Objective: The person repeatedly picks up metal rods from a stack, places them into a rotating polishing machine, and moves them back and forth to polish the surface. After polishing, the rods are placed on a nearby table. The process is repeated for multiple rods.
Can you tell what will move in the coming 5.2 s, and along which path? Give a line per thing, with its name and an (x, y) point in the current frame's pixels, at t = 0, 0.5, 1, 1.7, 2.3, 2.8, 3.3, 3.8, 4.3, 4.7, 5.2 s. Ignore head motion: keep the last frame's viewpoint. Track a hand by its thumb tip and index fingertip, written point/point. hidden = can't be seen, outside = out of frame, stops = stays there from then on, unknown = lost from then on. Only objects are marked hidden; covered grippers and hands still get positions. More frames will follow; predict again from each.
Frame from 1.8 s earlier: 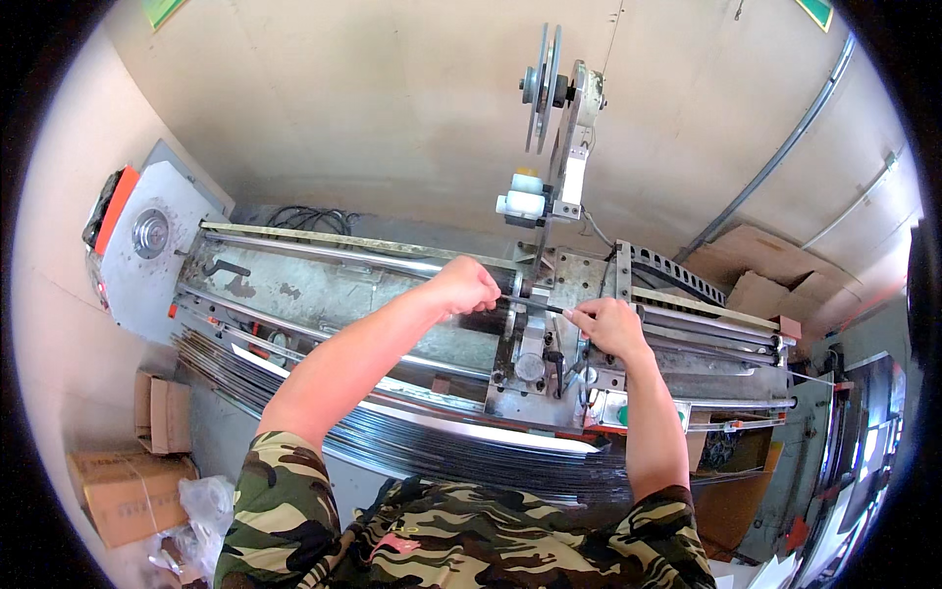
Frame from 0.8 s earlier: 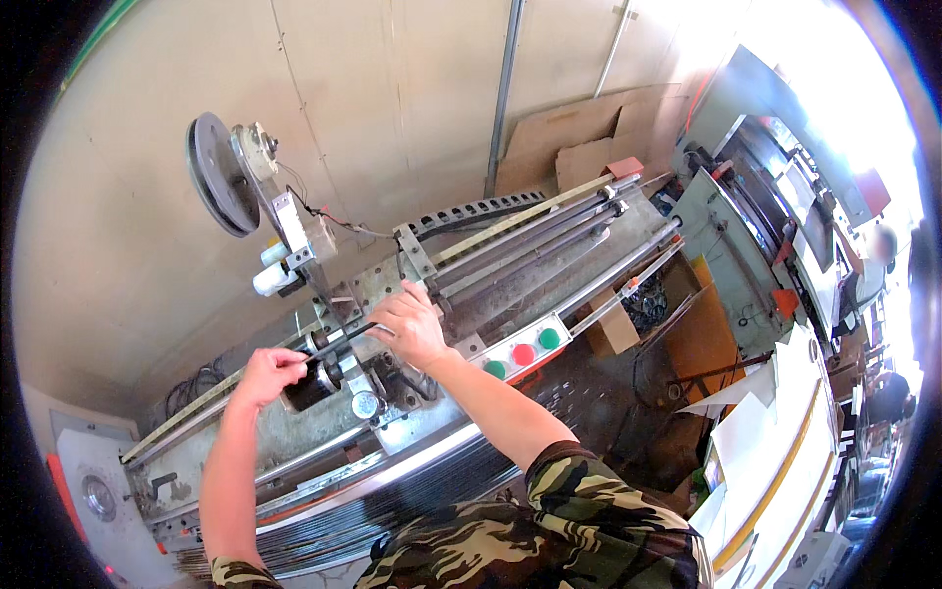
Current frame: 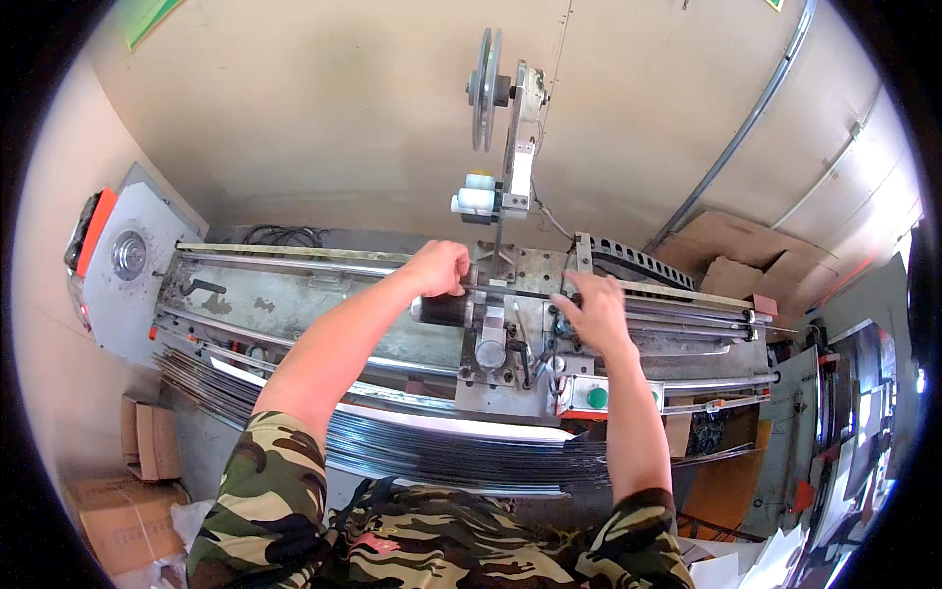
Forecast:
long thin dark metal rod: (640, 311) (625, 310) (617, 308) (505, 312) (420, 295) (398, 296) (408, 288) (401, 286) (395, 286) (388, 281) (371, 279)
left hand: (458, 293)/(455, 274) (447, 296)/(450, 275) (442, 311)/(447, 293) (313, 304)/(319, 282) (257, 292)/(259, 271) (244, 302)/(248, 275) (218, 278)/(224, 256) (223, 270)/(233, 251) (223, 269)/(230, 263) stops
right hand: (562, 301)/(574, 282) (529, 303)/(540, 300) (524, 317)/(534, 285) (467, 436)/(468, 414) (391, 466)/(383, 424) (452, 337)/(481, 285) (452, 335)/(479, 285) (451, 332)/(475, 282) (452, 328)/(477, 281) (450, 324)/(477, 279) (433, 318)/(464, 280)

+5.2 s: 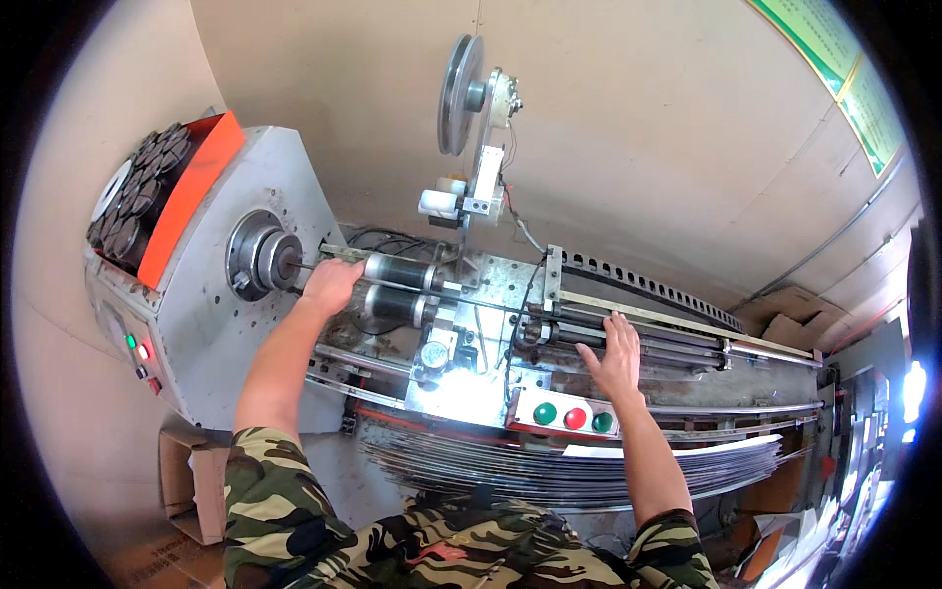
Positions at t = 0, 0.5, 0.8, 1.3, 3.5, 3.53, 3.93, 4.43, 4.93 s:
long thin dark metal rod: (515, 309) (508, 311) (511, 309) (514, 306) (487, 310) (488, 310) (488, 307) stops
left hand: (345, 282)/(355, 272) (347, 284)/(358, 274) (351, 284)/(361, 274) (350, 279)/(358, 271) (366, 289)/(372, 280) (367, 288)/(373, 281) (371, 289)/(375, 283) (376, 287)/(380, 284) (378, 287)/(383, 280)
right hand: (582, 347)/(608, 319) (549, 339)/(580, 314) (552, 340)/(584, 315) unknown

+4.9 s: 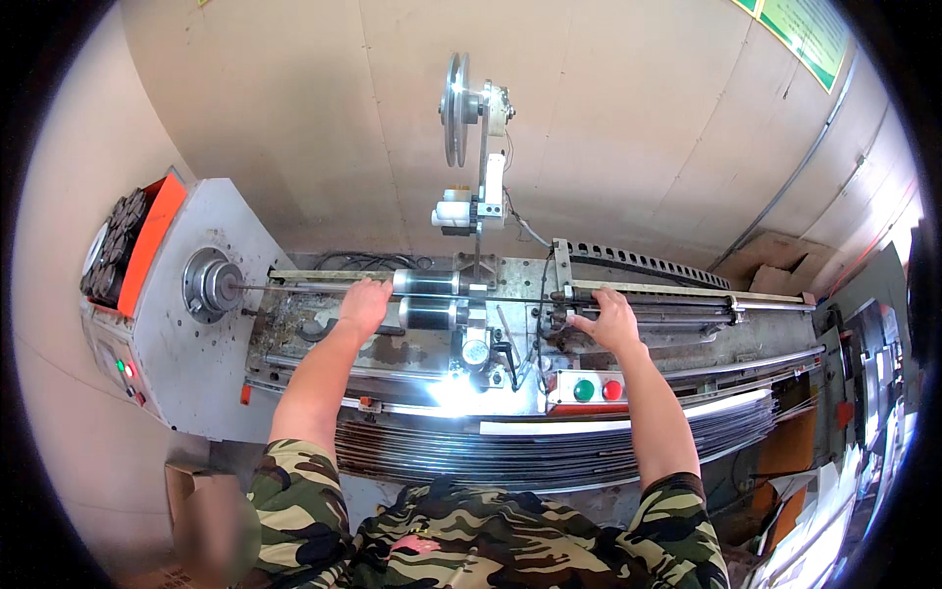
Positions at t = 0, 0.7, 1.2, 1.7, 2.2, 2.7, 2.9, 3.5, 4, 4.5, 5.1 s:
long thin dark metal rod: (493, 299) (485, 299) (484, 298) (470, 300) (441, 298) (430, 300) stops
left hand: (379, 298)/(384, 291) (373, 297)/(378, 288) (369, 295)/(372, 290) (367, 296)/(377, 284) (342, 296)/(356, 280) (309, 294)/(324, 280) (303, 294)/(316, 281) (362, 299)/(376, 288) (400, 302)/(410, 295) (404, 305)/(416, 297) (407, 305)/(415, 299)
right hand: (571, 320)/(596, 296) (565, 319)/(591, 295) (561, 319)/(587, 293) (563, 320)/(588, 292) (553, 303)/(574, 280) (502, 299)/(518, 279) (488, 299)/(500, 281) (503, 302)/(513, 285) stops

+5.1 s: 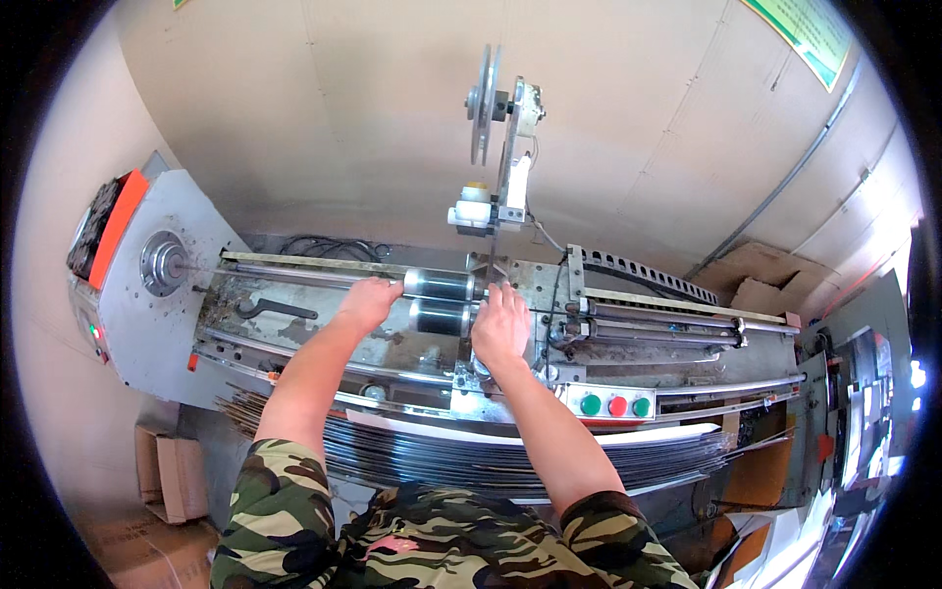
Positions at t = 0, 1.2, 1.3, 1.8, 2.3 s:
long thin dark metal rod: (412, 296) (435, 294) (435, 295) (412, 298) (415, 304)
left hand: (383, 298)/(392, 292) (415, 296)/(422, 293) (416, 297)/(422, 294) (431, 304)/(436, 299) (443, 310)/(449, 302)
right hand: (484, 305)/(494, 286) (514, 305)/(526, 288) (516, 305)/(528, 288) (531, 309)/(540, 293) (542, 314)/(550, 298)

